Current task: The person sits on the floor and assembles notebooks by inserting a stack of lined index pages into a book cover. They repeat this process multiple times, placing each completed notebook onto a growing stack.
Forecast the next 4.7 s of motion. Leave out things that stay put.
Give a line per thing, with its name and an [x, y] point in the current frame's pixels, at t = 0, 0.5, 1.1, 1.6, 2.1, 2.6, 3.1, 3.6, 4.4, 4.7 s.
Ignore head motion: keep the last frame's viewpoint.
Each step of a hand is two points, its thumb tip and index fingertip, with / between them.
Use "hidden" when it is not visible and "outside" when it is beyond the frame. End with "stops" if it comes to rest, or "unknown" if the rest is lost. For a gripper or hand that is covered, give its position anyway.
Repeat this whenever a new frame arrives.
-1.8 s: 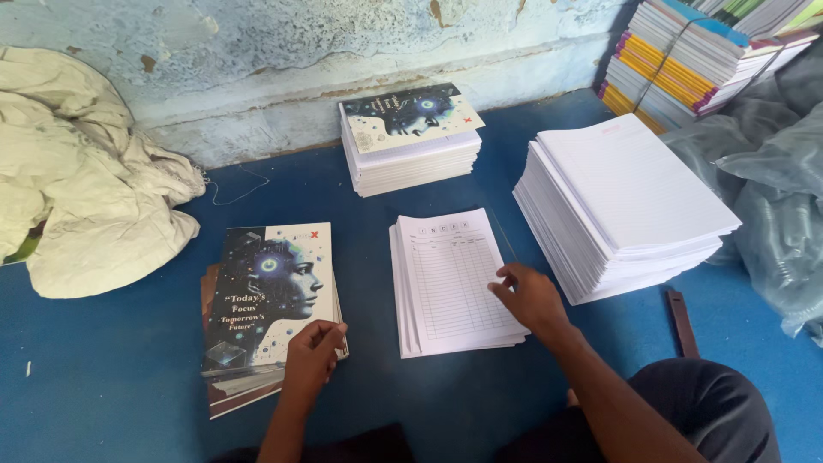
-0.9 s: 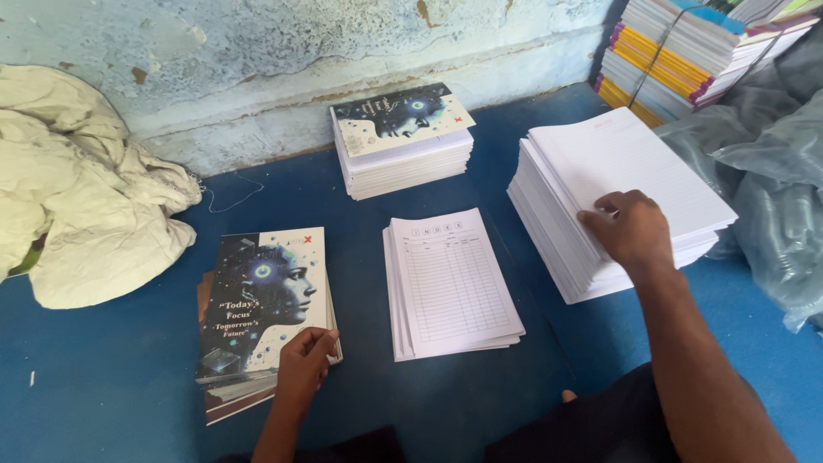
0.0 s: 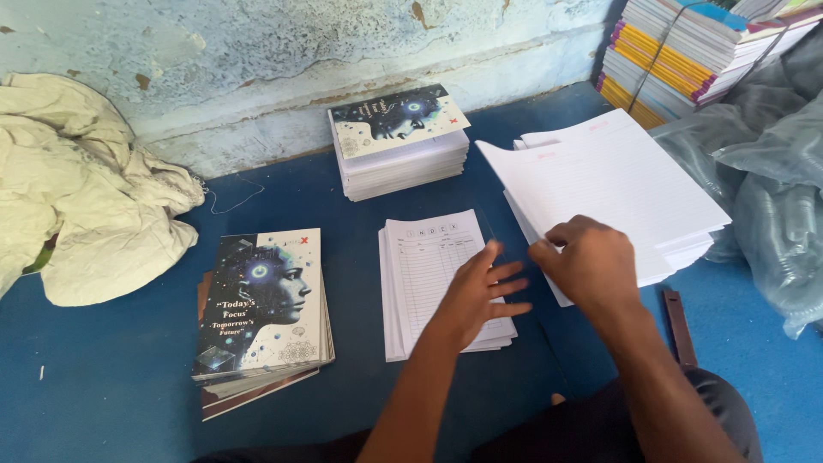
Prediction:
bundle of lined pages: [575, 212] [563, 230] [501, 242] [468, 239] [476, 221] [475, 222] [476, 222] [476, 221] [470, 255] [461, 267]
folded index sheet: [445, 279] [445, 279] [445, 279] [445, 279] [445, 279] [445, 279] [451, 325] [441, 326] [374, 295] [381, 288]
left hand: [492, 244]/[501, 251] [529, 241]/[531, 246] [464, 282]/[460, 255] [422, 283]/[422, 259] [463, 327]/[459, 320] [466, 343]/[464, 329] [461, 350]/[461, 341] [438, 327]/[428, 343] [346, 328]/[349, 313] [389, 341]/[391, 317]
right hand: [537, 247]/[553, 239] [519, 277]/[529, 273] [537, 248]/[577, 217] [509, 261]/[507, 245] [512, 247]/[512, 229] [512, 248]/[510, 232] [512, 247]/[509, 233] [513, 246]/[510, 234] [496, 270]/[501, 256] [483, 280]/[488, 268]

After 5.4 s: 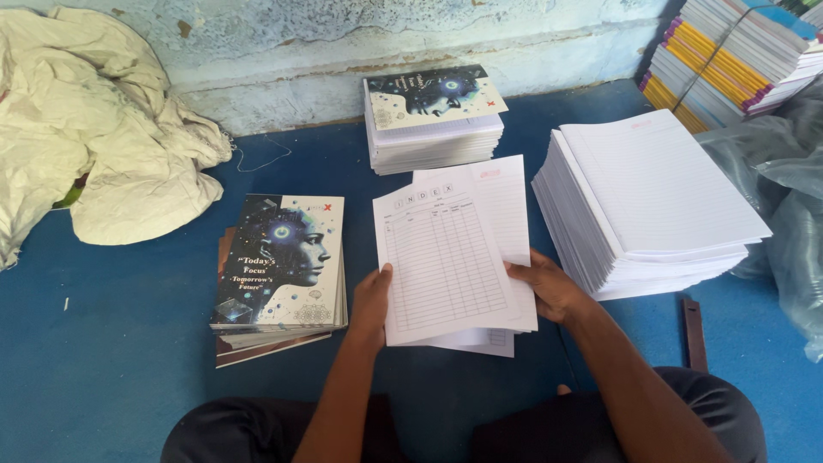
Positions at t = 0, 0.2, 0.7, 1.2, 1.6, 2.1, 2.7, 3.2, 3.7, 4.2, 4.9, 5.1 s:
bundle of lined pages: [486, 239] [477, 239] [468, 242] hidden hidden hidden hidden hidden hidden hidden hidden hidden
folded index sheet: [447, 261] [451, 259] [447, 255] [443, 252] [443, 252] [445, 253] [443, 259] [446, 247] [477, 241] [447, 239] [443, 251] [434, 254]
left hand: [391, 268]/[401, 271] [390, 265]/[401, 258] [387, 259]/[403, 257] [390, 256]/[408, 256] [389, 255]/[407, 258] [393, 256]/[410, 260] [411, 267]/[417, 264] [421, 250]/[427, 248] [436, 254]/[441, 249] [408, 244]/[415, 238] [329, 285]/[320, 273] [314, 320]/[303, 281]
right hand: [503, 266]/[501, 249] [499, 269]/[496, 252] [495, 271]/[493, 248] [493, 274]/[486, 259] [494, 276]/[488, 261] [495, 276]/[487, 260] [492, 277]/[481, 260] [491, 256]/[485, 261] [494, 285]/[477, 258] [485, 273]/[478, 256] [495, 269]/[490, 251] [492, 272]/[487, 254]

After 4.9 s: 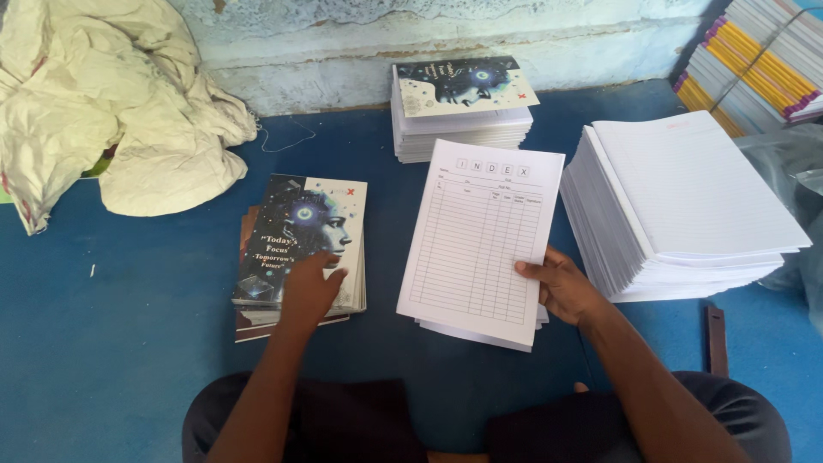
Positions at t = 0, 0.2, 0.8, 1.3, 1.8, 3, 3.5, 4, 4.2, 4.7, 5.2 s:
folded index sheet: [482, 239] [480, 241] [479, 245] [478, 245] [467, 243] [386, 242] [398, 245] [417, 203] hidden hidden hidden
notebook cover with face artwork: [304, 239] [301, 237] [307, 243] [305, 242] [315, 229] [310, 230] [320, 232] [331, 241] [338, 239] [343, 241] [345, 240]
left hand: [347, 270]/[338, 259] [329, 305]/[320, 265] [321, 313]/[324, 283] [326, 282]/[321, 284] [311, 261]/[304, 276] [276, 263]/[253, 258] [270, 262]/[275, 248] [279, 259]/[286, 240] [283, 257]/[290, 240] [286, 256]/[295, 239] [290, 255]/[300, 238]
right hand: [516, 264]/[510, 246] [513, 266]/[508, 248] [510, 266]/[506, 248] [511, 266]/[507, 250] [496, 262]/[493, 247] [394, 253]/[391, 241] [398, 256]/[391, 240] [404, 256]/[395, 240] [403, 255]/[392, 239] [406, 261]/[397, 243] [409, 257]/[399, 244]

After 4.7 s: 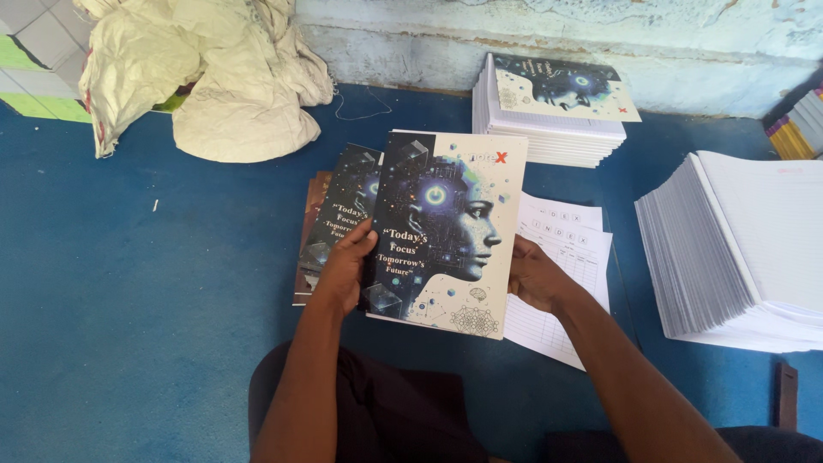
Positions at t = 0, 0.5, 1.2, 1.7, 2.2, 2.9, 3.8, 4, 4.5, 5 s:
notebook cover with face artwork: [445, 231] [447, 231] [450, 230] [449, 235] [448, 236] [464, 237] [600, 74] [591, 74] [567, 90] [564, 88]
left hand: [374, 234]/[381, 218] [380, 234]/[386, 217] [391, 237]/[391, 218] [392, 238]/[404, 237] [393, 237]/[405, 235] [398, 231]/[414, 241] [406, 230]/[415, 233] [410, 232]/[419, 234] [414, 231]/[424, 234] [421, 238]/[414, 252]
right hand: [490, 262]/[480, 241] [492, 258]/[482, 243] [493, 261]/[484, 242] [509, 235]/[490, 241] [490, 246]/[500, 234] [515, 253]/[504, 243] [602, 105]/[593, 103] [588, 99]/[580, 97] [556, 114]/[553, 115] [553, 112]/[559, 141]

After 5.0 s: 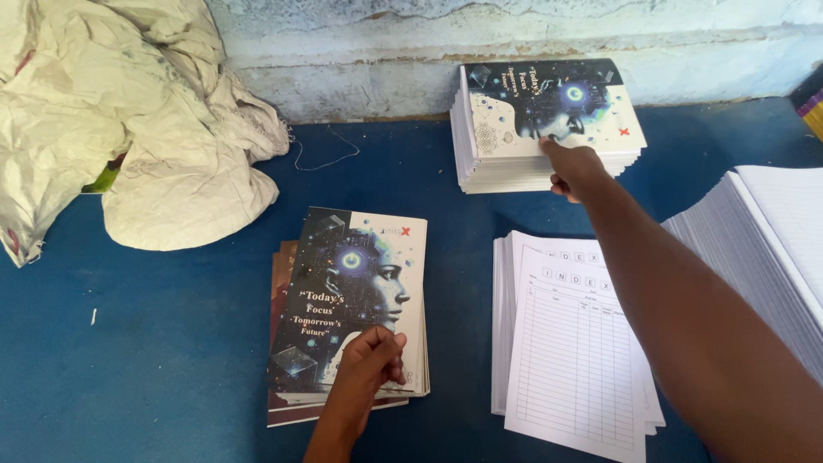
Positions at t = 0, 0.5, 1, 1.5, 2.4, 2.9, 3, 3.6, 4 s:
left hand: [401, 334]/[394, 353] [407, 341]/[392, 367] [418, 354]/[412, 374] [449, 394]/[448, 389] [538, 449]/[547, 434] [528, 432]/[534, 426] [532, 431]/[538, 425] [540, 416]/[523, 419] [535, 404]/[513, 411]
right hand: [542, 140]/[553, 170] [588, 161]/[574, 199] [587, 263]/[582, 295] [597, 365]/[606, 377] [610, 383]/[631, 358] [616, 366]/[624, 359] [621, 364]/[625, 364] [668, 343]/[635, 361] [633, 363]/[622, 358]

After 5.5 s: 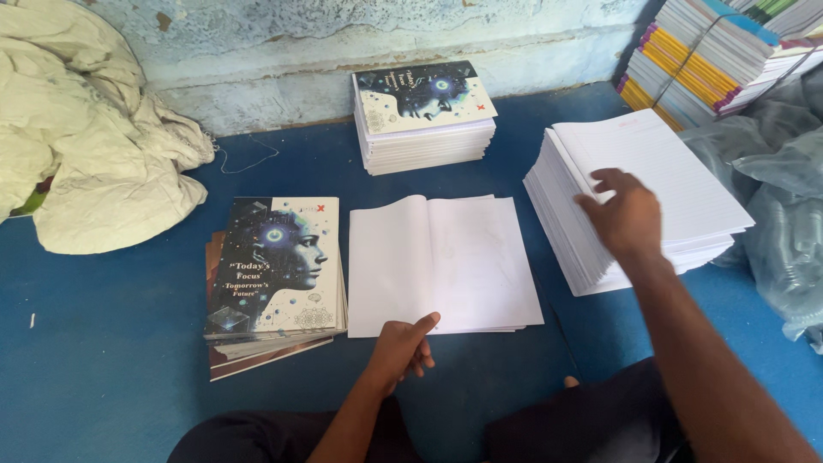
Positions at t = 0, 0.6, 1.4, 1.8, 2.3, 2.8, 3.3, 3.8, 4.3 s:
folded index sheet: [437, 264] [440, 264] [443, 263] [443, 263] [443, 263] [443, 263] [443, 263] [419, 263] [416, 263]
bundle of lined pages: [649, 177] [654, 176] [618, 200] [592, 215] [551, 220] [504, 222] [504, 220] [498, 236] [489, 244]
left hand: [437, 318]/[424, 351] [435, 314]/[426, 347] [515, 239]/[517, 238] [553, 212]/[548, 210] [511, 251]/[500, 225] [455, 258]/[448, 226] [430, 262]/[427, 249] [403, 321]/[397, 344] [382, 316]/[387, 343]
right hand: [581, 202]/[597, 180] [603, 209]/[623, 196] [570, 220]/[588, 222] [564, 236]/[566, 226] [581, 236]/[608, 205] [550, 244]/[550, 244] [540, 254]/[545, 237] [530, 260]/[538, 247] [521, 266]/[527, 251]

